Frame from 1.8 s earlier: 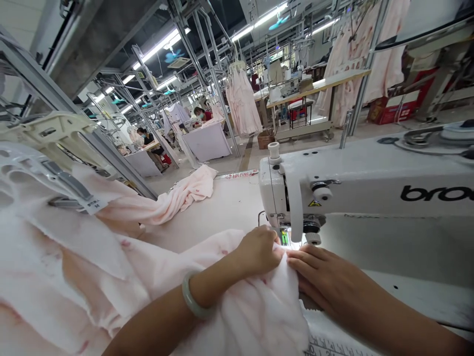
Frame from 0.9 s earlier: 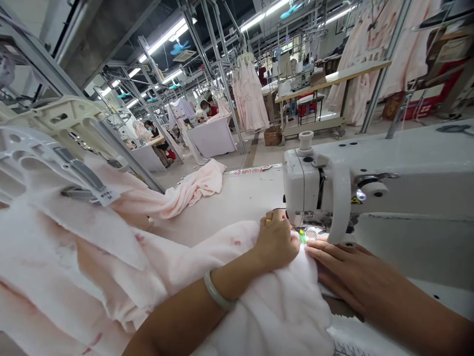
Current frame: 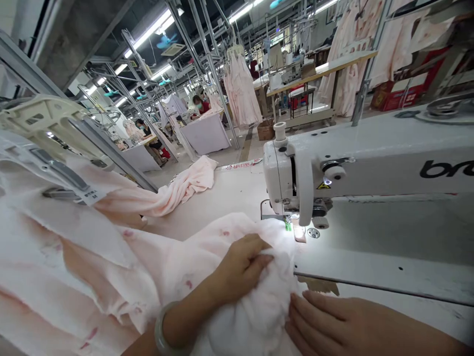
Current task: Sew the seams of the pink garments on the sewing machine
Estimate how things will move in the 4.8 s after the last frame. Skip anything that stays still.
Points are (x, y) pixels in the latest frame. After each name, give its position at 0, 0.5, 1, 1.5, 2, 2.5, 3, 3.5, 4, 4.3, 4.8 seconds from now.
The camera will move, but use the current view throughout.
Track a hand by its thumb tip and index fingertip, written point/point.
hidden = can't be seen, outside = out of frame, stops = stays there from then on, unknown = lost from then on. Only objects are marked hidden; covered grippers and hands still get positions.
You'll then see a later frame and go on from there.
pink fleece garment: (193, 267) (202, 267) (197, 261) (195, 253) (198, 250) (195, 253) (199, 252) stops
left hand: (271, 256)/(272, 265) (288, 284)/(298, 283) (288, 276)/(305, 269) (296, 283)/(297, 252) (264, 237)/(269, 236) (277, 252)/(287, 253) (278, 247)/(284, 247) (283, 258)/(292, 260) (283, 253)/(284, 261) (287, 243)/(275, 248) (277, 243)/(287, 247)
right hand: outside/(289, 337) (320, 322)/(329, 347) (312, 309)/(306, 323) (311, 300)/(290, 299) (319, 308)/(296, 312) (297, 286)/(278, 261) (303, 280)/(283, 259) (310, 286)/(309, 294) (312, 286)/(310, 293) (310, 283)/(313, 294) (311, 280)/(316, 295)

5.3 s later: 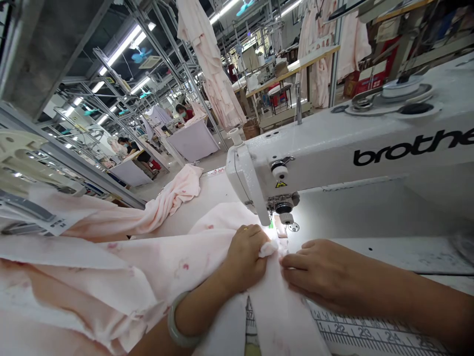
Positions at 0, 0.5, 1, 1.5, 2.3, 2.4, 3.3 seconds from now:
pink fleece garment: (185, 265) (186, 260) (186, 260) (186, 261) (185, 255) (185, 255) (185, 259)
left hand: (263, 248)/(263, 255) (263, 264)/(272, 265) (266, 238)/(254, 251) (270, 256)/(279, 256) (267, 247)/(273, 239) (265, 252)/(272, 246) (270, 253)/(278, 244)

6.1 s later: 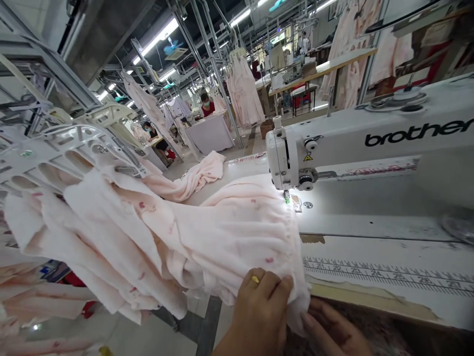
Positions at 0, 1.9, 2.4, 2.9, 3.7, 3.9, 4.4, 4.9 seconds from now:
pink fleece garment: (215, 237) (219, 226) (219, 225) (217, 221) (216, 216) (214, 215) (213, 210) (206, 208)
left hand: (279, 296)/(295, 281) (294, 230)/(294, 238) (292, 231)/(298, 215) (285, 226)/(293, 213) (284, 218)/(293, 215) (283, 222)/(291, 223) (295, 228)/(292, 222) (276, 200)/(272, 211)

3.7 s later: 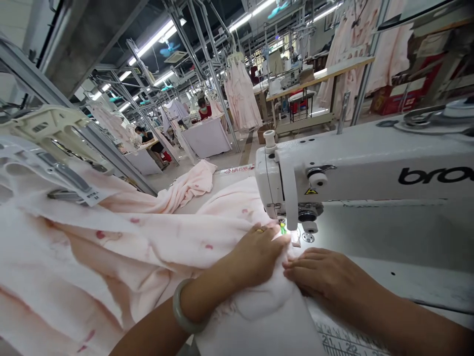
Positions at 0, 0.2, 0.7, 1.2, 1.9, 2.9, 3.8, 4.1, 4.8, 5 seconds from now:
pink fleece garment: (193, 249) (191, 248) (188, 243) (179, 241) (183, 243) (179, 236) (182, 231) (182, 232) (185, 237) (184, 233)
left hand: (277, 255)/(289, 250) (277, 260)/(286, 261) (291, 275)/(287, 264) (267, 234)/(262, 248) (281, 263)/(284, 267) (283, 255)/(286, 253) (279, 245)/(281, 245) (275, 246)/(276, 247) (282, 268)/(285, 269) (281, 253)/(280, 254)
right hand: (294, 271)/(290, 290) (292, 267)/(292, 284) (295, 254)/(292, 263) (294, 264)/(285, 267) (303, 281)/(306, 299) (294, 255)/(281, 241) (296, 252)/(282, 236) (298, 267)/(302, 274) (298, 288)/(308, 302) (295, 279)/(295, 281)

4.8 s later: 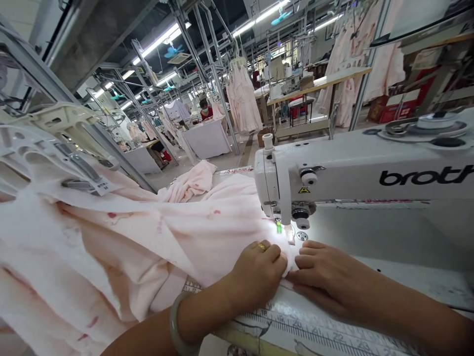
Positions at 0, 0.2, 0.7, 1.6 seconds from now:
left hand: (277, 263)/(279, 264) (276, 250)/(276, 251) (274, 255)/(275, 259) (283, 264)/(278, 267)
right hand: (290, 281)/(300, 294) (288, 273)/(288, 275) (290, 275)/(291, 281) (295, 264)/(293, 271)

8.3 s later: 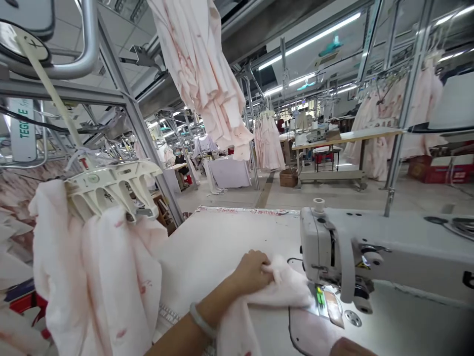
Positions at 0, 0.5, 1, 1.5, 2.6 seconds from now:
pink fleece garment: (256, 292) (261, 328) (252, 320) (255, 317) (254, 326)
left hand: (269, 278)/(268, 271) (284, 291)/(290, 281) (313, 341)/(318, 326) (313, 321)/(324, 315) (307, 307)/(317, 311)

